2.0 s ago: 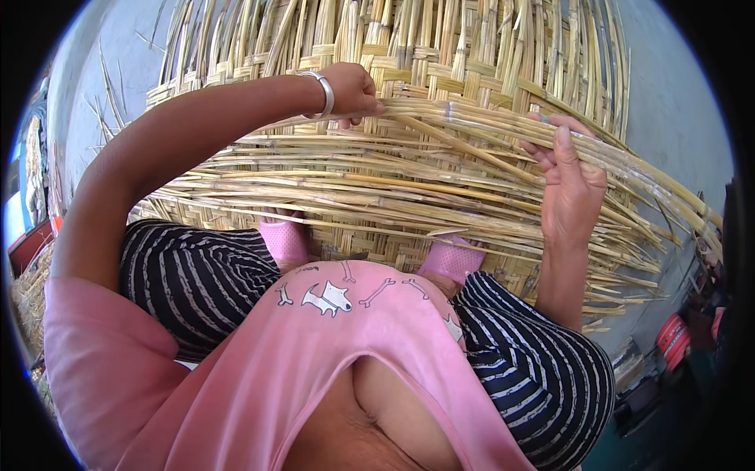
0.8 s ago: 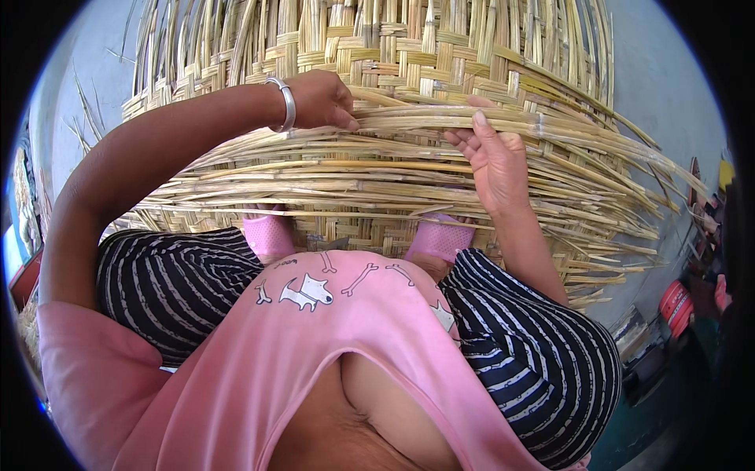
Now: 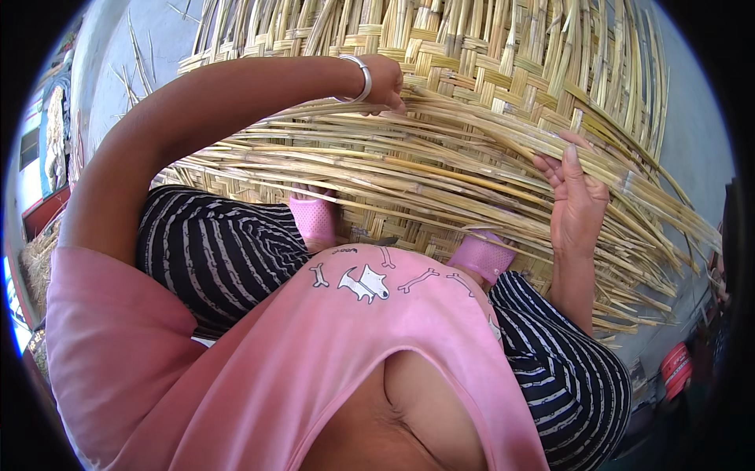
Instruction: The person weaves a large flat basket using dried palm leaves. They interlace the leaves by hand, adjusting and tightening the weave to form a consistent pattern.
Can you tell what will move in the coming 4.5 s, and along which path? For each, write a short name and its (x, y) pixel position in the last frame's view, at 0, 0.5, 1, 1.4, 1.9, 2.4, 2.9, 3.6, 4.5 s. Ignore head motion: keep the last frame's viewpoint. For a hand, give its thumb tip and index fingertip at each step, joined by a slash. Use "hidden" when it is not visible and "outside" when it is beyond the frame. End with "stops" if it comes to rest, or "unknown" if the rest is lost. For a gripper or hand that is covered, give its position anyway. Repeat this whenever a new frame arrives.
long flat bunch of dried leaf strips: (442, 111) (415, 101) (405, 98) (394, 87) (388, 82) (410, 93) (439, 64) (435, 80) (342, 28)
left hand: (403, 112)/(386, 108) (381, 106)/(367, 100) (341, 101)/(335, 95) (337, 91)/(327, 86) (323, 94)/(304, 96) (355, 89)/(343, 95) (391, 58)/(360, 58) (382, 71)/(344, 73) (306, 6)/(324, 1)
right hand: (578, 149)/(564, 133) (607, 161)/(595, 139) (639, 175)/(630, 157) (651, 174)/(642, 152) (658, 176)/(649, 153) (610, 182)/(599, 189) (506, 78)/(515, 78) (465, 88)/(487, 104) (419, 42)/(443, 63)

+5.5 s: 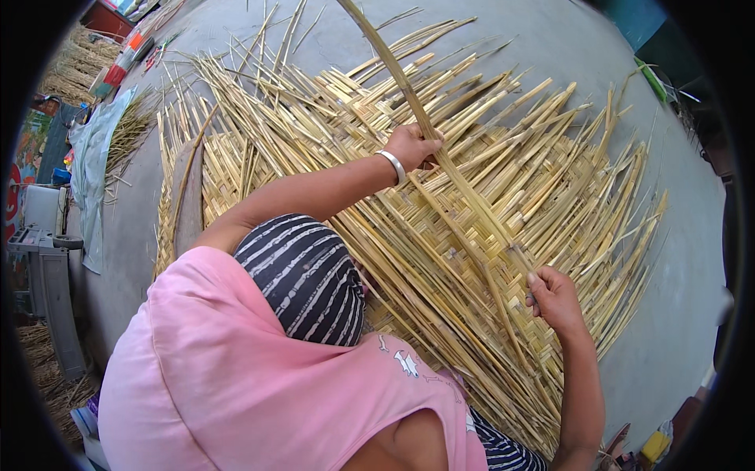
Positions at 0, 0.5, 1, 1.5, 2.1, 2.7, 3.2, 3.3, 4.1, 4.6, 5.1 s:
long flat bunch of dried leaf strips: (466, 191) (479, 205) (484, 241) (516, 252) (527, 291) (536, 301) (521, 304) (521, 304) (525, 311) (510, 305) (510, 208)
left hand: (441, 140)/(441, 139) (399, 88)/(402, 86) (380, 70)/(380, 65) (520, 279)/(528, 263) (515, 281)/(501, 270) (528, 294)/(514, 293) (507, 290)/(493, 286) (506, 290)/(491, 285) (480, 263)/(466, 258) (466, 264)/(451, 258) (511, 220)/(503, 220)
right hand: (529, 275)/(528, 288) (531, 292)/(542, 273) (545, 343)/(557, 338) (557, 342)/(552, 338) (579, 350)/(578, 341) (586, 354)/(583, 341) (570, 360)/(567, 352) (569, 358)/(566, 352) (577, 368)/(574, 361) (569, 359)/(567, 354) (594, 353)/(585, 341)

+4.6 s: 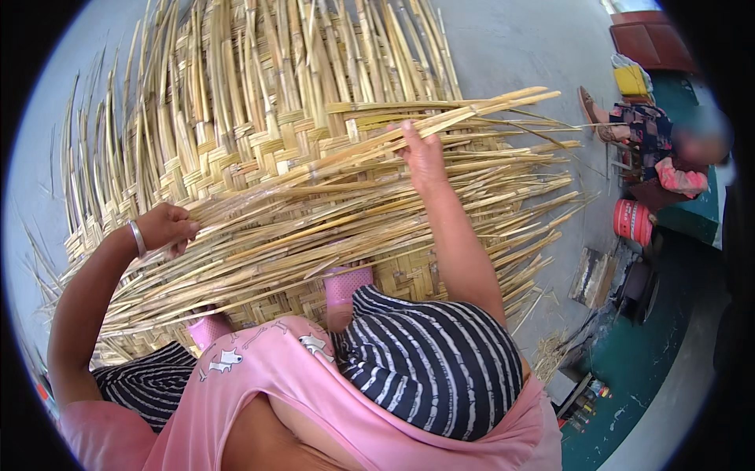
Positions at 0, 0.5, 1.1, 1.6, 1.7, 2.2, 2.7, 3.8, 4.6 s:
long flat bunch of dried leaf strips: (265, 188) (179, 143) (187, 94) (169, 101) (169, 99) (173, 108) (187, 118) (188, 116) (176, 105)
left hand: (199, 225)/(189, 239) (189, 147)/(190, 154) (190, 97)/(186, 98) (182, 92)/(183, 98) (182, 88)/(184, 93) (170, 92)/(176, 94) (191, 94)/(194, 105) (195, 96)/(211, 98) (182, 96)/(201, 100)
right hand: (408, 125)/(403, 123) (419, 90)/(400, 93) (293, 82)/(290, 89) (258, 75)/(263, 80) (256, 76)/(260, 81) (245, 81)/(254, 80) (241, 80)/(245, 86) (216, 55)/(222, 50) (240, 13)/(229, 31)

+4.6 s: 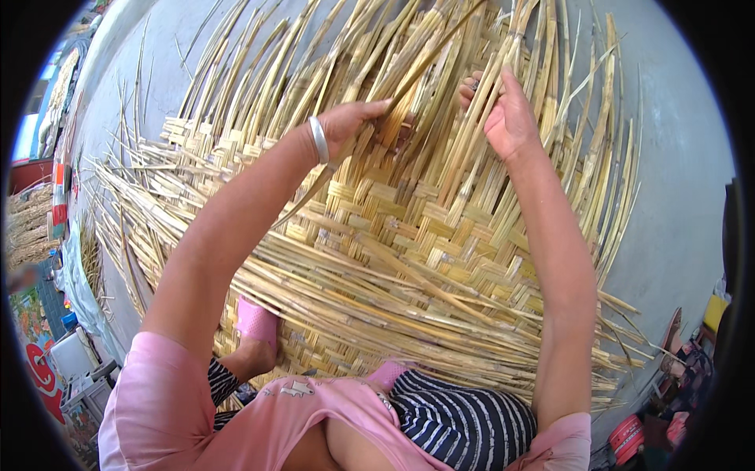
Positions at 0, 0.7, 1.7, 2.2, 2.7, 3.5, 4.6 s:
long flat bunch of dried leaf strips: (377, 106) (372, 108) (398, 110) (414, 101) (411, 107) (385, 119) (376, 148)
left hand: (392, 104)/(405, 121) (381, 100)/(404, 116) (405, 139)/(400, 143) (406, 144)/(409, 139) (408, 135)/(411, 132) (381, 104)/(379, 115) (346, 145)/(345, 137)
right hand: (502, 68)/(478, 75) (455, 43)/(450, 51) (428, 37)/(450, 26) (460, 52)/(479, 27) (520, 56)/(524, 58) (584, 135)/(586, 127) (547, 212)/(552, 209)

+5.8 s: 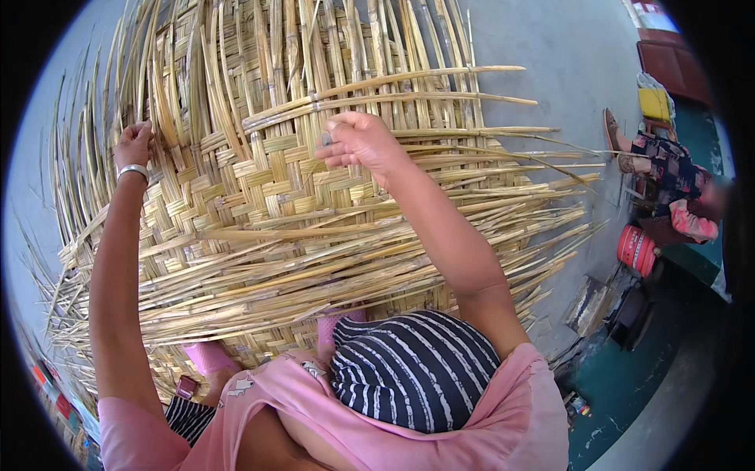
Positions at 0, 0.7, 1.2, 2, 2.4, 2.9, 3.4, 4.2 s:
long flat bunch of dried leaf strips: (212, 139) (202, 148) (201, 149) (222, 139) (211, 145) (193, 153) (192, 162) (206, 150)
left hand: (148, 121)/(148, 127) (152, 163)/(142, 178) (156, 156)/(146, 170) (157, 156)/(149, 166) (155, 159)/(150, 167) (167, 153)/(156, 160) (168, 161)/(153, 172) (275, 163)/(230, 126)
right hand: (329, 126)/(324, 130) (280, 101)/(304, 99) (317, 104)/(341, 102) (317, 98)/(333, 100) (313, 102)/(332, 101) (286, 109)/(313, 101) (293, 121)/(313, 112) (284, 116)/(305, 106)

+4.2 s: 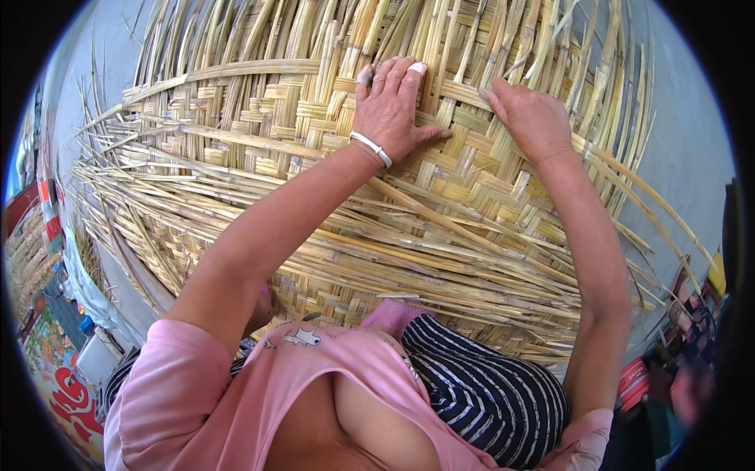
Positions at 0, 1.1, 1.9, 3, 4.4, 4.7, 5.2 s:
left hand: (444, 131)/(419, 66) (415, 133)/(424, 100) (411, 117)/(416, 80) (419, 74)/(417, 68) (409, 107)/(416, 68) (461, 109)/(467, 87) (480, 115)/(457, 99)
right hand: (484, 97)/(506, 100) (431, 41)/(438, 39) (445, 49)/(462, 58) (445, 49)/(452, 50) (508, 123)/(508, 117) (530, 158)/(520, 154) (541, 153)/(529, 152)

